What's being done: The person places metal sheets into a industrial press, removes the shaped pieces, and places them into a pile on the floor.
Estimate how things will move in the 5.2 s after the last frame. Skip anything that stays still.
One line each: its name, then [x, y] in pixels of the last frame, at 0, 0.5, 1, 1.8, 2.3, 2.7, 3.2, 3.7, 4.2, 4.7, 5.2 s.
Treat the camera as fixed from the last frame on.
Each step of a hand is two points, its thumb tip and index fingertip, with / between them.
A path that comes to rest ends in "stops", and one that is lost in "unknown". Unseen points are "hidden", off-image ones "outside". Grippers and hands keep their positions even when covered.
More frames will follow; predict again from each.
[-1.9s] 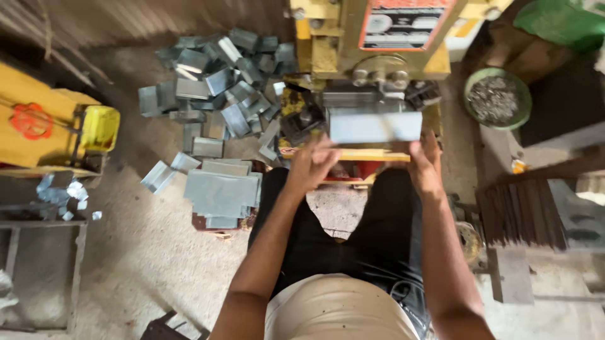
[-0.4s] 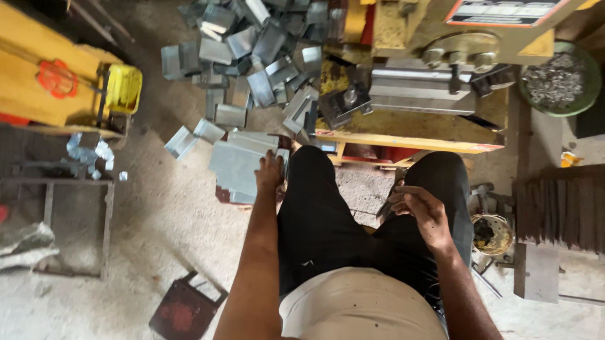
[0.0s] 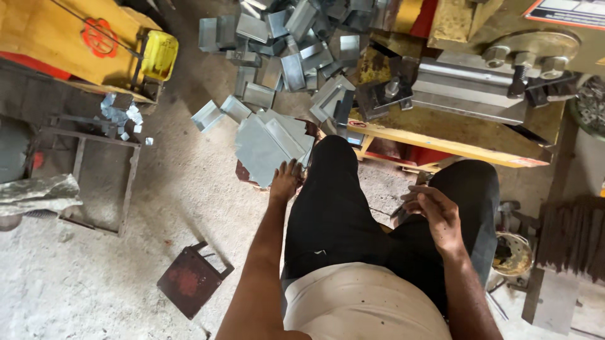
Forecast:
galvanized metal sheet piece: [268, 148] [270, 152] [264, 143] [457, 186] [460, 140] [467, 132] [479, 109] [487, 127] [461, 127] [461, 127] [467, 118]
left hand: [300, 180]/[300, 160] [263, 174]/[252, 174] [249, 143]/[245, 141] [412, 169]/[426, 162] [411, 150]/[412, 146] [410, 133]/[421, 136] [386, 127]/[410, 133] [421, 149]/[435, 144] [414, 146]/[409, 136] [397, 140]/[399, 139] [393, 125]/[415, 129]
right hand: [422, 196]/[412, 189] [413, 196]/[402, 190] [406, 195]/[396, 189] [501, 204]/[477, 184] [515, 168]/[518, 148] [516, 169]/[522, 146] [568, 162]/[541, 144] [479, 182]/[468, 172] [506, 172]/[509, 158] [542, 159]/[491, 153] [555, 133]/[503, 131]

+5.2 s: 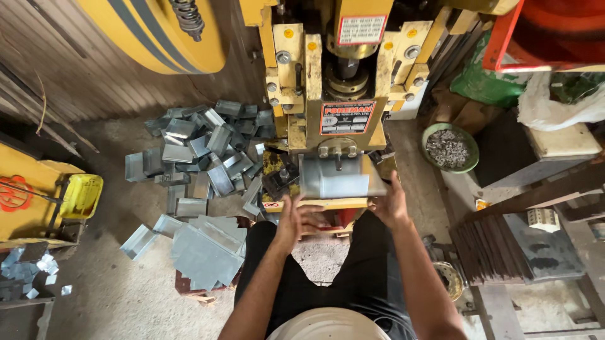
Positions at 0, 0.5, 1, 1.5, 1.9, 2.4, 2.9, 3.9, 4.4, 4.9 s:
galvanized metal sheet piece: [340, 177] [333, 180] [337, 176] [335, 169] [367, 218] [348, 183] [333, 172] [340, 173] [326, 224] [210, 159]
left hand: [286, 196]/[308, 194] [318, 205]/[317, 198] [308, 201]/[316, 205] [334, 184]/[338, 190] [329, 206]/[336, 214] [333, 228]/[312, 194] [306, 197]/[304, 187] [318, 196]/[299, 174] [299, 227]/[293, 233] [194, 217]/[203, 209]
right hand: [394, 172]/[367, 179] [348, 211]/[342, 207] [352, 202]/[345, 202] [371, 205]/[354, 207] [408, 192]/[378, 183] [382, 196]/[381, 186] [357, 192]/[366, 172] [357, 186]/[371, 166] [358, 226]/[365, 208] [311, 249]/[300, 240]

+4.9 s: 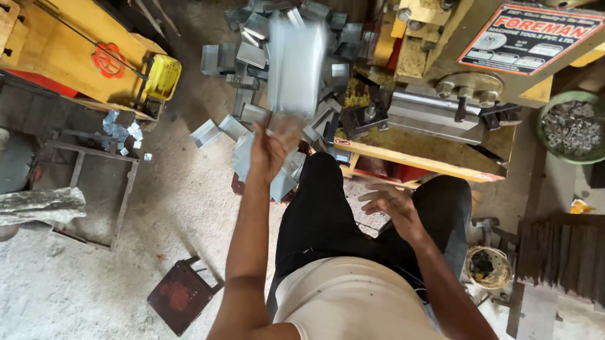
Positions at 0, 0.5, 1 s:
galvanized metal sheet piece: [271, 172] [264, 159] [261, 127]
left hand: [267, 129]/[276, 122] [260, 175]/[239, 181] [261, 151]/[259, 158]
right hand: [382, 202]/[370, 187] [418, 194]/[409, 189] [404, 191]/[393, 188]

